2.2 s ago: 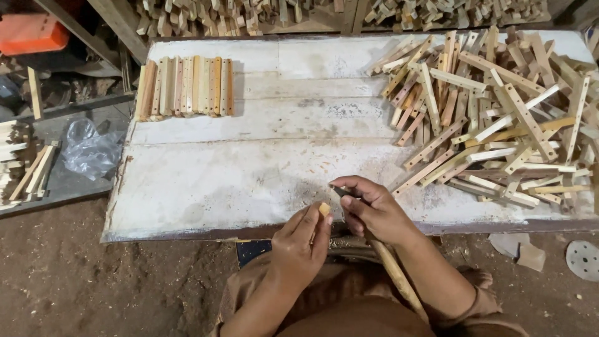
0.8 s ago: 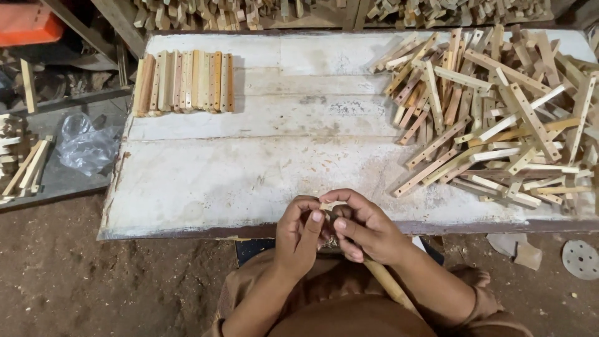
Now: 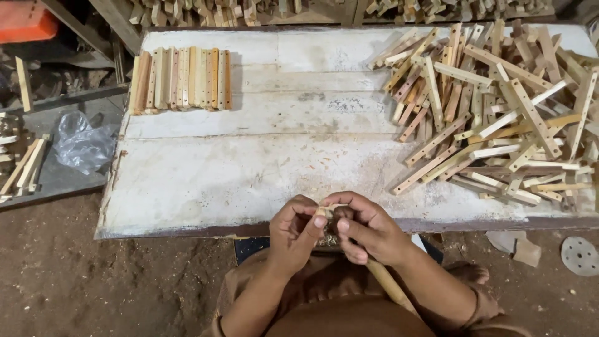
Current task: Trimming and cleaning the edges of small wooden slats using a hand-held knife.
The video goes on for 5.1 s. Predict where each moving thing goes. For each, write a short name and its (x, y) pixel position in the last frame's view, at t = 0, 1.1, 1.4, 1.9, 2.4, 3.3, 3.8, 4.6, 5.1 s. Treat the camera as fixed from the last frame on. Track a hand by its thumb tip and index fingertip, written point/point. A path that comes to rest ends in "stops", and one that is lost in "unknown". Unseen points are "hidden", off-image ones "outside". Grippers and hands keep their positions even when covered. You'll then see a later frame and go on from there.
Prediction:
long wooden-handled knife: (376, 267) (373, 264) (372, 264) (374, 256) (378, 252) (384, 251) (374, 263) (380, 259) (375, 266)
orange-tan drilled wooden slat: (320, 215) (318, 210) (316, 210) (300, 216) (317, 244) (328, 208) stops
left hand: (322, 214)/(318, 215) (315, 206)/(322, 218) (315, 208)/(323, 220) (264, 198)/(285, 215) (343, 224)/(340, 203) (331, 217)/(326, 197) (326, 207)/(325, 213) (312, 204)/(333, 210) (322, 206)/(332, 214)
right hand: (342, 223)/(327, 204) (332, 221)/(319, 201) (335, 220)/(321, 207) (339, 213)/(329, 196) (337, 213)/(331, 188) (348, 200)/(337, 188) (339, 219)/(327, 199) (351, 210)/(338, 192) (338, 221)/(324, 202)

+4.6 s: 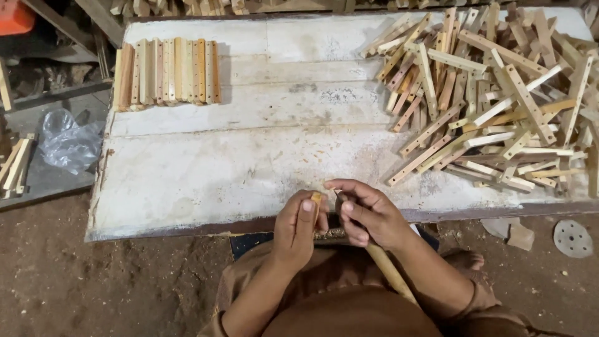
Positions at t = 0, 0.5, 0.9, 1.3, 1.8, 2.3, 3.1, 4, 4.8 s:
long wooden-handled knife: (376, 253) (371, 260) (372, 258) (373, 257) (371, 261) (371, 260) (360, 225) (263, 102) (486, 241)
orange-tan drilled wooden slat: (316, 202) (318, 204) (314, 204) (312, 204) (318, 205) (319, 204) (274, 219) (221, 67) (217, 74)
pale drilled wooden slat: (430, 130) (430, 130) (430, 130) (430, 130) (430, 130) (430, 130) (430, 130) (430, 130) (416, 149)
left hand: (306, 200)/(327, 205) (316, 202)/(327, 209) (315, 204)/(323, 214) (307, 204)/(320, 211) (311, 207)/(319, 210) (314, 208)/(322, 209) (279, 232)/(289, 224) (225, 99)/(224, 103) (433, 126)/(430, 120)
right hand: (346, 204)/(332, 186) (333, 216)/(318, 197) (338, 214)/(322, 201) (339, 212)/(324, 188) (333, 217)/(321, 199) (335, 217)/(323, 196) (313, 197)/(307, 196) (219, 56)/(232, 59) (516, 169)/(453, 182)

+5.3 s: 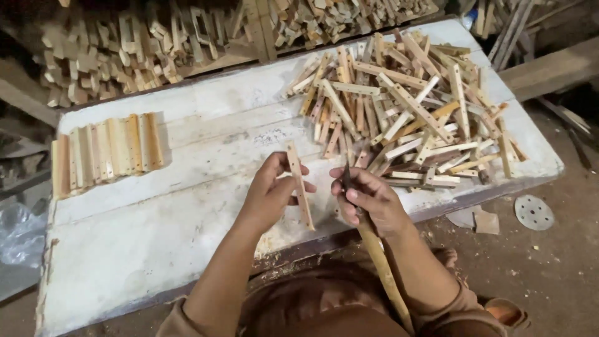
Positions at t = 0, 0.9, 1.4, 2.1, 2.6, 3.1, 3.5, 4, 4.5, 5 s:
long wooden-handled knife: (373, 243) (304, 284) (320, 274) (309, 295) (305, 298) (309, 287) (303, 298) (304, 299) (310, 292) (303, 301)
pale drilled wooden slat: (300, 186) (231, 251) (238, 258) (237, 263) (241, 265) (241, 265) (241, 262) (241, 264) (242, 259) (241, 267)
left hand: (298, 182)/(300, 166) (237, 248)/(228, 230) (243, 255)/(254, 250) (242, 255)/(250, 267) (243, 260)/(251, 268) (232, 258)/(248, 258) (237, 258)/(247, 266) (240, 261)/(247, 270) (241, 257)/(248, 265) (243, 264)/(248, 269)
right hand: (349, 193)/(335, 173) (258, 246)/(243, 231) (279, 227)/(261, 209) (268, 262)/(249, 249) (260, 267)/(242, 252) (270, 253)/(256, 234) (257, 266)/(244, 248) (260, 267)/(245, 254) (272, 260)/(256, 248) (262, 270)/(244, 255)

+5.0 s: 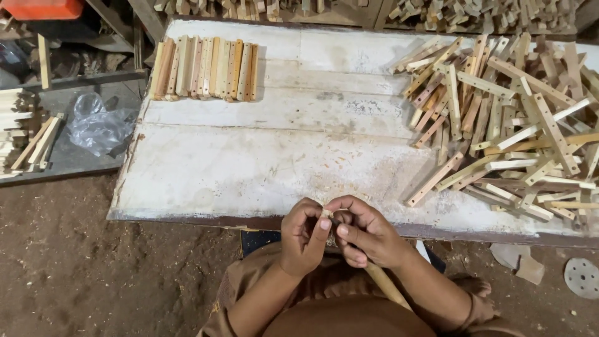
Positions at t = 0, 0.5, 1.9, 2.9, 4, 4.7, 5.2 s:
long wooden-handled knife: (374, 271) (377, 267) (372, 266) (370, 262) (394, 255) (383, 261) (386, 262)
pale drilled wooden slat: (325, 217) (325, 222) (320, 214) (295, 211) (326, 246) (335, 203) (336, 205)
left hand: (327, 216)/(325, 223) (324, 220)/(327, 230) (318, 211)/(327, 224) (267, 194)/(277, 194) (351, 233)/(356, 228) (332, 215)/(331, 192) (338, 216)/(334, 195)
right hand: (340, 228)/(323, 208) (346, 222)/(333, 212) (337, 222)/(324, 209) (328, 234)/(323, 222) (349, 210)/(348, 190) (346, 216)/(338, 197) (352, 217)/(341, 201)

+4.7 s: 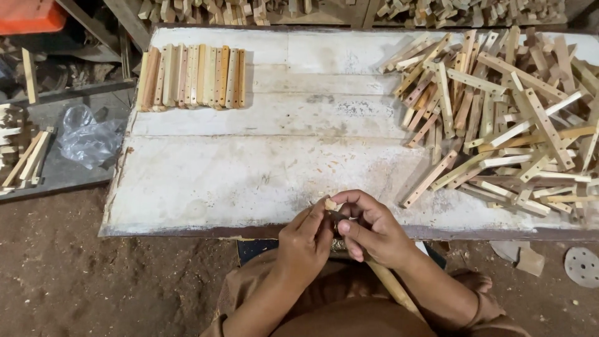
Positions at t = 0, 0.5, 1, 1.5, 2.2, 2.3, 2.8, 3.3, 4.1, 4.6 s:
long wooden-handled knife: (379, 268) (382, 268) (381, 271) (377, 277) (378, 277) (379, 275) (380, 274) (379, 273) (411, 250) (373, 278)
pale drilled wooden slat: (328, 210) (329, 212) (324, 220) (326, 224) (325, 226) (324, 226) (326, 229) (317, 250) (317, 263) (319, 227)
left hand: (327, 222)/(324, 199) (332, 223)/(326, 202) (327, 222)/(325, 219) (326, 229)/(322, 226) (326, 230)/(322, 230) (325, 229)/(321, 229) (328, 228)/(326, 229) (328, 226)/(333, 220) (327, 233)/(330, 236) (319, 223)/(320, 224)
right hand: (340, 223)/(331, 203) (347, 224)/(335, 207) (345, 230)/(327, 206) (339, 236)/(327, 217) (342, 237)/(327, 219) (343, 234)/(327, 217) (344, 232)/(325, 215) (340, 230)/(325, 207) (382, 192)/(373, 178) (335, 235)/(319, 213)

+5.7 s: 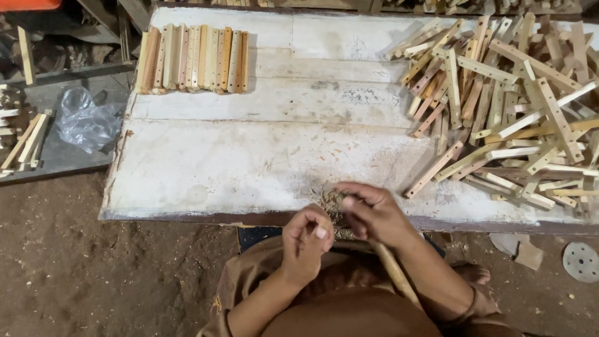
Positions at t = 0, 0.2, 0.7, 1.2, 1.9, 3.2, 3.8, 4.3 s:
long wooden-handled knife: (384, 255) (381, 261) (385, 255) (373, 267) (392, 246) (296, 95) (341, 125) (466, 230)
pale drilled wooden slat: (318, 229) (320, 224) (318, 230) (318, 216) (315, 223) (238, 54) (243, 60) (243, 60)
left hand: (328, 220)/(330, 232) (320, 210)/(325, 218) (312, 212)/(332, 212) (320, 215)/(327, 215) (318, 221)/(324, 225) (253, 85)/(245, 89) (297, 113)/(287, 90) (360, 239)/(362, 212)
right hand: (350, 200)/(337, 184) (350, 213)/(335, 192) (354, 207)/(338, 183) (334, 225)/(319, 206) (364, 191)/(351, 173) (254, 48)/(263, 41) (288, 65)/(291, 72) (466, 157)/(426, 158)

